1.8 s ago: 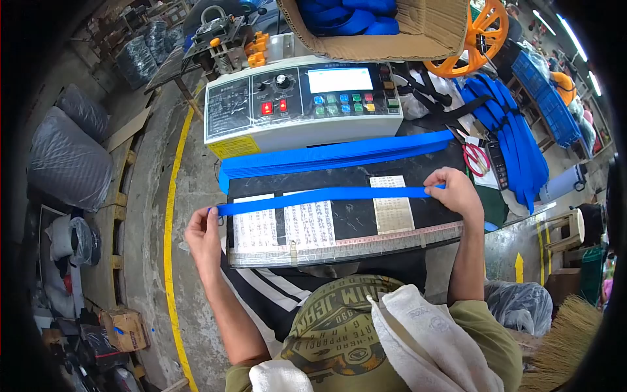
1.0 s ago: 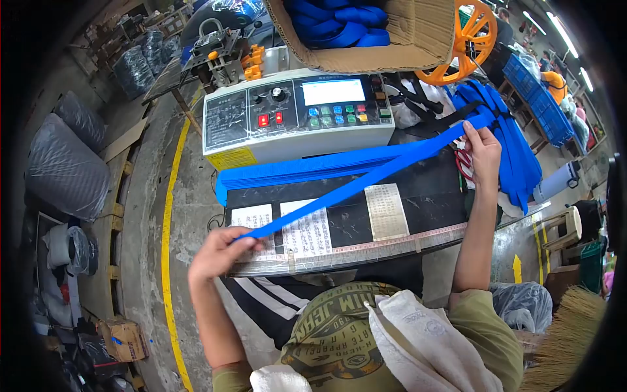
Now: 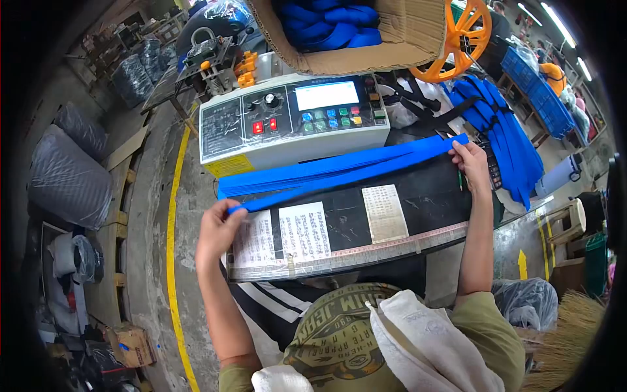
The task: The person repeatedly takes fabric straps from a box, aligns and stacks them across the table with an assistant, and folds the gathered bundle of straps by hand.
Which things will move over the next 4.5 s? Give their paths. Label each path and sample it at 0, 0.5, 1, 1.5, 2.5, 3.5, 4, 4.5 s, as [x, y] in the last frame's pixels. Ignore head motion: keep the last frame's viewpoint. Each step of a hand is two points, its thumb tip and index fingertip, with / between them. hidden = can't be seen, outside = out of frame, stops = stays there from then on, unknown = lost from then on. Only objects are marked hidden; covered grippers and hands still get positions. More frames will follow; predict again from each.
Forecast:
blue fabric strap: [348, 175] [333, 157] [332, 162] [341, 158] [323, 164] hidden hidden hidden
blue fabric strap: hidden hidden hidden hidden hidden [319, 36] [277, 201] [330, 218]
left hand: [246, 213]/[242, 210] [215, 172]/[214, 181] [217, 179]/[212, 183] [332, 175]/[328, 161] [224, 189]/[213, 189] [295, 230]/[286, 235] [268, 203]/[304, 206] [237, 230]/[240, 224]
right hand: [452, 141]/[451, 146] [442, 131]/[440, 136] [435, 138]/[443, 136] [434, 152]/[422, 132] [436, 153]/[425, 139] [331, 35]/[330, 31] [335, 191]/[329, 186] [416, 200]/[413, 195]

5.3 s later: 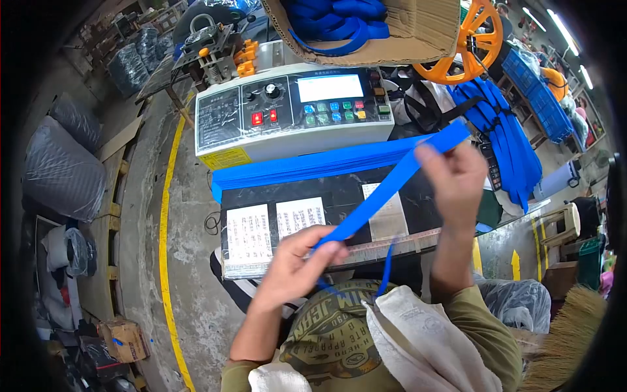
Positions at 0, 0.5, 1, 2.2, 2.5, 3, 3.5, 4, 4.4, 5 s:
blue fabric strap: [377, 199] [333, 160] [333, 157] hidden hidden hidden hidden hidden hidden hidden
blue fabric strap: hidden hidden hidden [286, 90] [413, 185] [362, 208] [348, 195] [333, 157] [336, 157] hidden
left hand: [333, 246]/[343, 236] [212, 186]/[212, 196] [217, 177]/[210, 178] [291, 172]/[271, 144] [342, 249]/[343, 224] [258, 244]/[259, 233] [230, 224]/[230, 216] [216, 177]/[213, 173] [218, 189]/[213, 181] [223, 185]/[217, 182]
right hand: [415, 152]/[420, 147] [447, 129]/[447, 132] [442, 138]/[449, 126] [331, 109]/[328, 100] [459, 138]/[458, 131] [447, 170]/[448, 168] [460, 162]/[459, 166] [438, 134]/[440, 135] [444, 147]/[444, 119] [414, 90]/[410, 81]

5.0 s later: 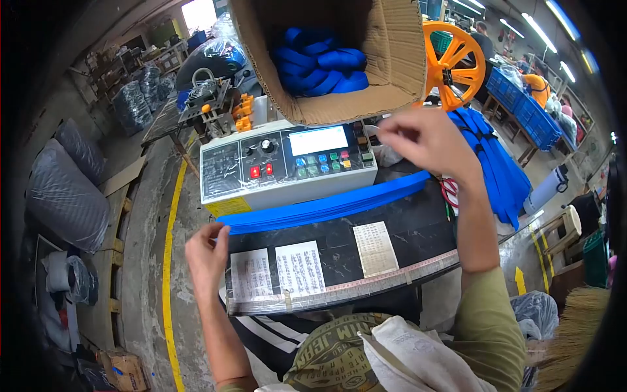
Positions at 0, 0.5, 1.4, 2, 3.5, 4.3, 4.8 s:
blue fabric strap: hidden [289, 119] [319, 247] [337, 241] [323, 204] hidden hidden
blue fabric strap: hidden hidden hidden hidden hidden [298, 134] [383, 224]
left hand: [227, 231]/[221, 228] [277, 257]/[278, 247] [216, 261]/[221, 265] [339, 269]/[339, 257] [220, 229]/[212, 221] [289, 251]/[285, 243] [297, 290]/[296, 292]
right hand: [387, 140]/[384, 132] [316, 121]/[316, 116] [408, 234]/[406, 227] [341, 222]/[351, 214] [425, 187]/[416, 173] [315, 168]/[317, 159] [420, 195]/[416, 193]

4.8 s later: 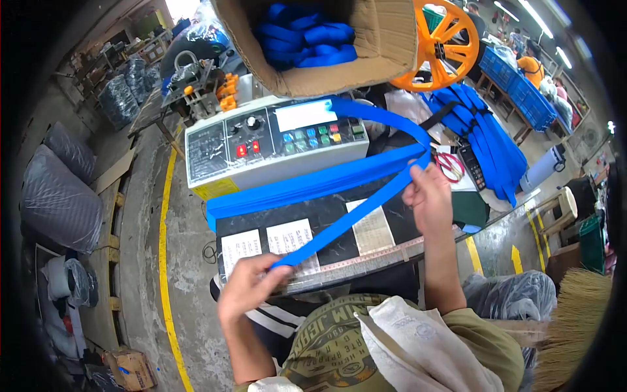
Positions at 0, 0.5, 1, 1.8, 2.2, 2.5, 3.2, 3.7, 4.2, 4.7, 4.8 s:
blue fabric strap: [377, 199] [356, 211] [311, 227] [352, 209] [326, 193] [315, 180] [315, 180] [313, 179] hidden hidden hidden
blue fabric strap: hidden hidden hidden hidden hidden hidden hidden hidden [316, 57] [313, 68] [315, 83]
blue fabric strap: hidden hidden hidden hidden hidden hidden hidden hidden hidden [314, 69] [316, 83]
left hand: [290, 272]/[289, 274] [313, 251]/[320, 249] [211, 243]/[214, 242] [328, 256]/[331, 256] [222, 238]/[223, 241] [210, 204]/[208, 213] [216, 214]/[204, 205] [215, 215]/[203, 208] [252, 228]/[243, 220] [266, 238]/[263, 228] [276, 234]/[275, 220]
right hand: [415, 168]/[411, 166] [362, 238]/[358, 231] [404, 220]/[398, 214] [370, 183]/[377, 181] [426, 140]/[429, 146] [413, 144]/[418, 148] [422, 158]/[407, 143] [420, 161]/[408, 148] [339, 57]/[337, 55] [328, 75]/[322, 60] [331, 100]/[323, 82]

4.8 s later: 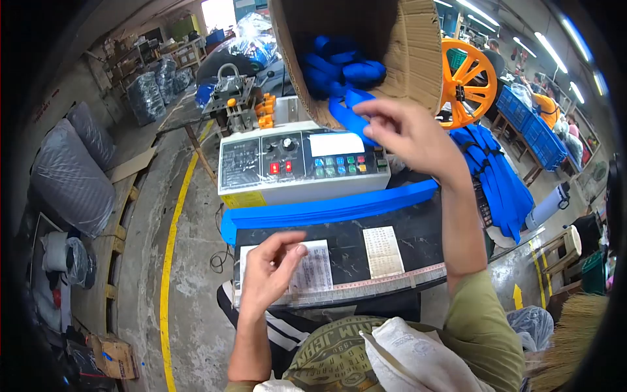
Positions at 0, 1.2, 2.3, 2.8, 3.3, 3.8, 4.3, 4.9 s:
blue fabric strap: [355, 118] [346, 212] [328, 203] [338, 203] [339, 202] hidden hidden hidden
blue fabric strap: [355, 118] [364, 257] [364, 257] [364, 257] [364, 257] [358, 268] [315, 262] [305, 254]
left hand: [302, 247]/[301, 235] [271, 247]/[272, 250] [212, 210]/[213, 216] [230, 209]/[227, 215] [249, 216]/[245, 223] [354, 269]/[351, 266] [317, 268]/[315, 265] [293, 242]/[293, 231]
right hand: [368, 134]/[361, 118] [439, 173]/[433, 170] [416, 182]/[414, 179] [427, 178]/[428, 173] [407, 213]/[408, 210] [361, 266]/[368, 250] [356, 262]/[353, 268] [323, 284]/[320, 280]

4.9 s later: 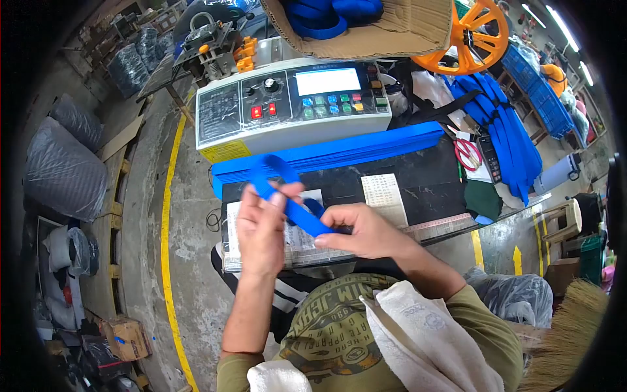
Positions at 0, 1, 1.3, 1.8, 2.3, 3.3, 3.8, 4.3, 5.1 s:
blue fabric strap: [294, 208] [330, 148] [332, 147] [334, 146] [323, 148] [325, 149] hidden hidden hidden
blue fabric strap: hidden hidden hidden hidden hidden hidden [310, 26] [313, 200] [360, 222]
left hand: [277, 195]/[277, 182] [206, 166]/[207, 174] [216, 164]/[212, 170] [214, 165]/[213, 168] [221, 175]/[215, 165] [221, 177]/[215, 169] [238, 181]/[230, 165] [221, 198]/[244, 198] [350, 234]/[349, 223]
right hand: [317, 242]/[314, 237] [446, 125]/[447, 123] [434, 124]/[435, 118] [435, 134]/[427, 119] [440, 141]/[427, 126] [433, 126]/[422, 99] [321, 25]/[323, 21] [405, 198]/[403, 197] [369, 214]/[366, 192]

